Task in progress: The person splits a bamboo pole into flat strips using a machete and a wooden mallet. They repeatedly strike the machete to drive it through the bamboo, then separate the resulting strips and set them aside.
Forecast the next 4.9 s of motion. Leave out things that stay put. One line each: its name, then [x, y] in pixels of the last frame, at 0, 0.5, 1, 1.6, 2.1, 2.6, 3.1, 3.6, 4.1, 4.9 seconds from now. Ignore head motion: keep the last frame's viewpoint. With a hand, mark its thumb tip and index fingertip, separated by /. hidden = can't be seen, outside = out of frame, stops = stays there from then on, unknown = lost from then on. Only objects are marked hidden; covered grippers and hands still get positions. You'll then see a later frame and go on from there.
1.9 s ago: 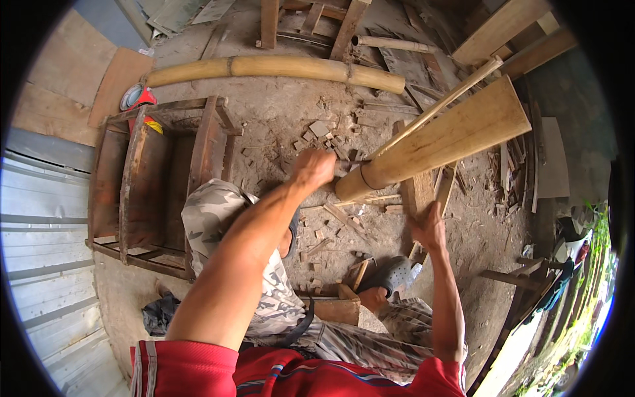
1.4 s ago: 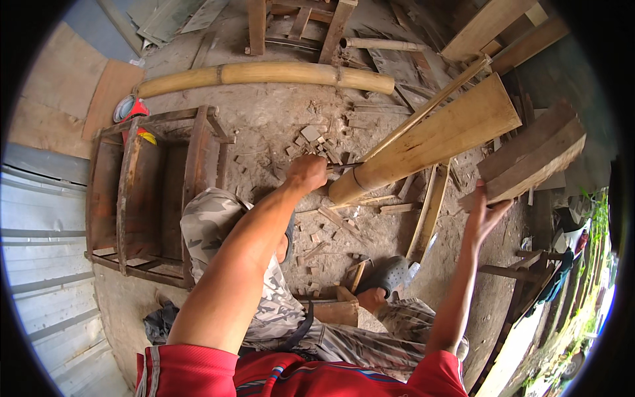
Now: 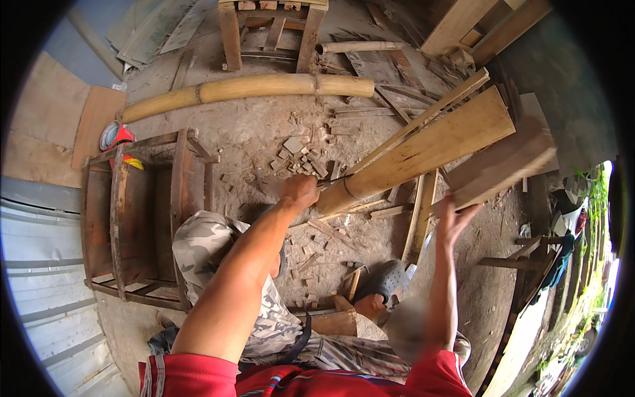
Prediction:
machete with wooden handle: [329, 182] [320, 185] [319, 185] [304, 189] [304, 185] [307, 186] [303, 188] [314, 190] [319, 194] [320, 199]
wooden block mallet: [498, 167] [495, 152] [411, 184] [385, 191] [375, 198] [403, 172] [377, 194] [365, 224] [365, 235] [365, 235]
wide curved bamboo section: [417, 154] [414, 151] [411, 148] [376, 130] [360, 131] [369, 129] [323, 126] [382, 132] [370, 122] [327, 111]
narrow bamboo strip: [417, 122] [415, 119] [408, 117] [351, 98] [337, 98] [347, 92] [292, 93] [361, 99] [343, 100] [290, 104]
left hand: [313, 187]/[309, 190] [315, 193]/[306, 190] [308, 194]/[301, 191] [290, 201]/[281, 202] [288, 209]/[280, 207] [289, 203]/[282, 202] [286, 205]/[283, 205] [302, 204]/[300, 203] [322, 214]/[309, 213] [323, 206]/[293, 163]
right hand: [444, 193]/[472, 189] [466, 196]/[483, 193] [406, 215]/[425, 207] [382, 224]/[405, 208] [380, 235]/[398, 217] [382, 207]/[404, 190] [371, 232]/[389, 229] [359, 249]/[387, 245] [387, 170]/[415, 158] [322, 217]/[323, 223]

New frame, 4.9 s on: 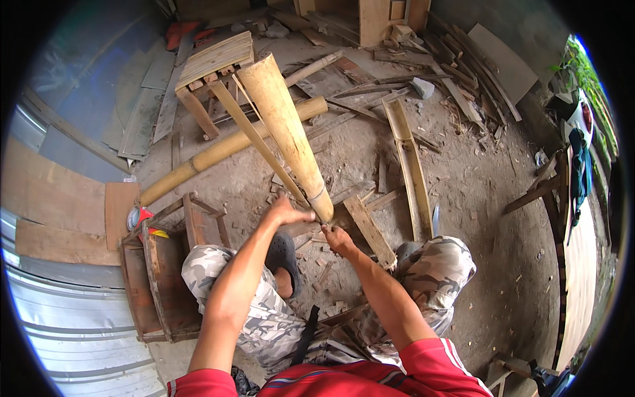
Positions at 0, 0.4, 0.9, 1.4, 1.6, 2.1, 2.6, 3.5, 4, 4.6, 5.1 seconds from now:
machete with wooden handle: [316, 213] [319, 213] [321, 205] [328, 213] [332, 217] [337, 223] [318, 213] [341, 240] [332, 226] [331, 203] [333, 205]
wide curved bamboo section: [292, 139] [302, 137] [314, 128] [314, 132] [327, 129] [322, 135] [327, 135] [323, 128] [297, 137] [294, 148] [294, 148]
narrow bamboo strip: [260, 146] [272, 146] [267, 142] [282, 146] [289, 144] [281, 149] [263, 142] [289, 137] [247, 157] [266, 180] [286, 188]
left hand: [312, 216]/[280, 190] [309, 177]/[293, 166] [303, 166]/[284, 166] [311, 171]/[297, 167] [319, 174]/[303, 169] [315, 174]/[300, 175] [276, 150]/[273, 151] [297, 141]/[292, 150] [243, 145]/[254, 156] [256, 153]/[263, 168] [264, 155]/[272, 164]
right hand: [321, 228]/[328, 234] [317, 238]/[333, 243] [324, 232]/[334, 240] [330, 237]/[344, 240] [335, 240]/[350, 244] [340, 245]/[353, 252] [323, 240]/[330, 252] [349, 261]/[357, 264] [336, 254]/[346, 264] [328, 241]/[334, 239] [320, 246]/[325, 245]

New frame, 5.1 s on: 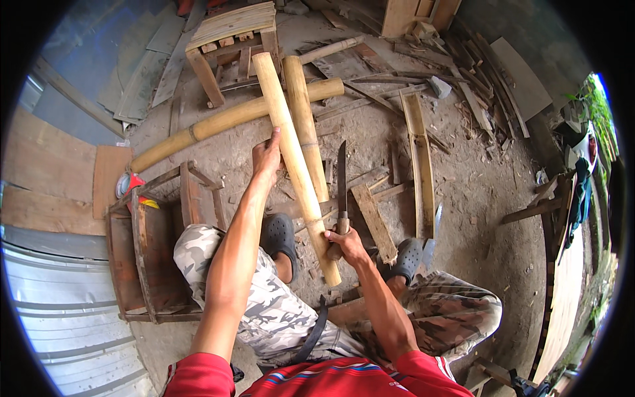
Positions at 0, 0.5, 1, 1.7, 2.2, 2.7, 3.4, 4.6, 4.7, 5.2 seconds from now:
machete with wooden handle: [342, 191] [339, 192] [348, 194] [428, 171] [437, 160] [426, 174] [429, 169] [447, 99] [452, 101] [462, 108]
wide curved bamboo section: [306, 127] [306, 127] [306, 127] [306, 127] [306, 127] [309, 128] [306, 136] [395, 160] [399, 160] [415, 147]
narrow bamboo strip: [297, 167] [300, 161] [301, 165] [393, 154] [409, 154] [401, 153] stops
left hand: [278, 129]/[284, 140] [283, 122]/[292, 135] [296, 135]/[295, 140] [281, 182]/[277, 191] [307, 215]/[294, 212] [320, 179]/[294, 177] [297, 166]/[303, 183] [314, 232]/[320, 239] [317, 232]/[322, 239] [333, 120]/[355, 129]
right hand: [325, 232]/[329, 231] [327, 230]/[328, 231] [326, 224]/[328, 227] [399, 185]/[405, 196] [417, 182]/[419, 185] [434, 205]/[441, 207] [433, 222]/[436, 225] [409, 117]/[406, 121] [414, 119]/[413, 124] [424, 131]/[428, 137]

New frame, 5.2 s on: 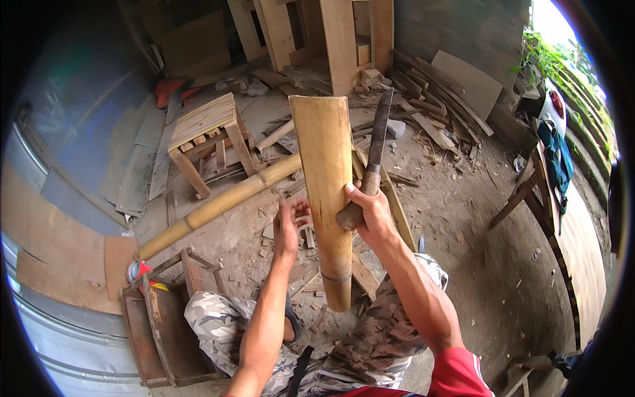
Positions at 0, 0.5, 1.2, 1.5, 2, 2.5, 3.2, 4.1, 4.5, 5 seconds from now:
machete with wooden handle: [376, 151] [344, 156] [339, 151] [350, 149] [391, 140] [408, 162] [342, 153] [298, 210] [326, 243] [354, 229]
wide curved bamboo section: [328, 203] [309, 208] [295, 198] [300, 191] [341, 166] [366, 170] [308, 202] [266, 186] [265, 182] [252, 190]
thin bamboo sliver: hidden hidden hidden [266, 171] [294, 137] [273, 176] [356, 152] [356, 152] hidden hidden
left hand: [279, 198]/[304, 199] [269, 170]/[303, 168] [250, 187]/[286, 181] [260, 183]/[288, 185] [308, 158]/[320, 160] [259, 167]/[273, 168] [305, 140]/[295, 143] [239, 156]/[234, 152] [237, 156]/[233, 155] [216, 163]/[211, 160]
right hand: [348, 185]/[356, 187] [328, 197]/[329, 195] [318, 200]/[324, 200] [321, 201]/[329, 198] [363, 165]/[367, 162] [408, 157]/[397, 146] [312, 199]/[318, 203] [300, 247]/[316, 249] [333, 279]/[341, 283] [355, 234]/[356, 239]

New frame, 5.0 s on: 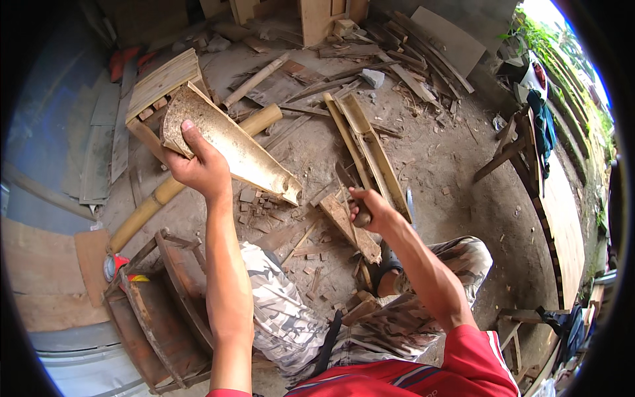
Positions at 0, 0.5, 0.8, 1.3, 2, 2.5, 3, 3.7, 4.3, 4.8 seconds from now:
machete with wooden handle: [349, 186] [406, 132] [400, 116] [368, 115] [367, 111] [377, 115] [362, 115] [367, 120] [374, 129] [369, 131]
wide curved bamboo section: [236, 151] [299, 99] [323, 117] [347, 121] [362, 121] [369, 126] [355, 127] [359, 127] [362, 142] [356, 143]
left hand: [190, 121]/[182, 119] [277, 84]/[266, 72] [309, 103]/[298, 90] [338, 113]/[333, 100] [354, 122]/[351, 110] [359, 135]/[351, 112] [352, 180]/[368, 174] [360, 187]/[366, 185] [355, 212]/[356, 220] [351, 216]/[353, 223]
right hand: [351, 191]/[353, 197] [400, 155]/[401, 167] [390, 153]/[393, 160] [368, 180]/[382, 169] [369, 181]/[380, 174] [368, 179]/[380, 176] [372, 171]/[373, 164] [384, 160]/[384, 153] [377, 138]/[379, 121] [373, 138]/[373, 121]

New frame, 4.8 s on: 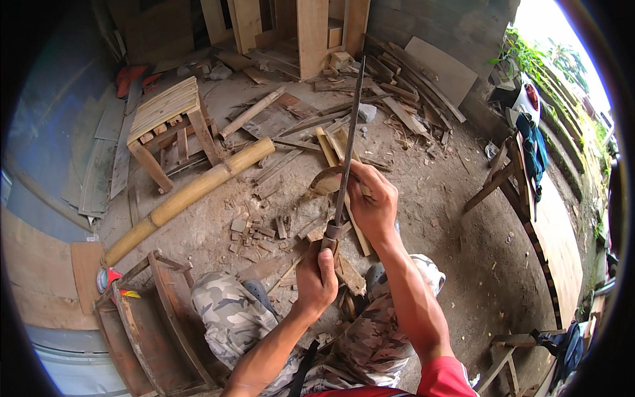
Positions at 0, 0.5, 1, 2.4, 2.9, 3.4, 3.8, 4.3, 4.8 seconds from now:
machete with wooden handle: [346, 169] [344, 172] [309, 175] [320, 148] [314, 131] [317, 138] [318, 150] [310, 151] [313, 146]
wooden block mallet: [346, 270] [346, 270] [346, 270] [418, 198] hidden hidden [242, 56] hidden [441, 81]
wide curved bamboo section: [330, 182] [328, 183] [308, 177] [312, 160] [308, 150] [306, 157] [309, 156] [311, 153] [315, 151]
left hand: [325, 251]/[330, 257] [323, 251]/[329, 259] [295, 236]/[314, 243] [304, 203]/[322, 219] [295, 187]/[314, 209] [302, 189]/[316, 211] [310, 193]/[319, 214] [299, 184]/[311, 210] [299, 180]/[310, 207]
right hand: [348, 176]/[347, 160] [348, 180]/[347, 161] [361, 222]/[365, 221] [425, 229]/[439, 217] [444, 186]/[468, 123] [434, 175]/[468, 114] [417, 177]/[438, 149] [403, 180]/[421, 154] [410, 151]/[424, 123]

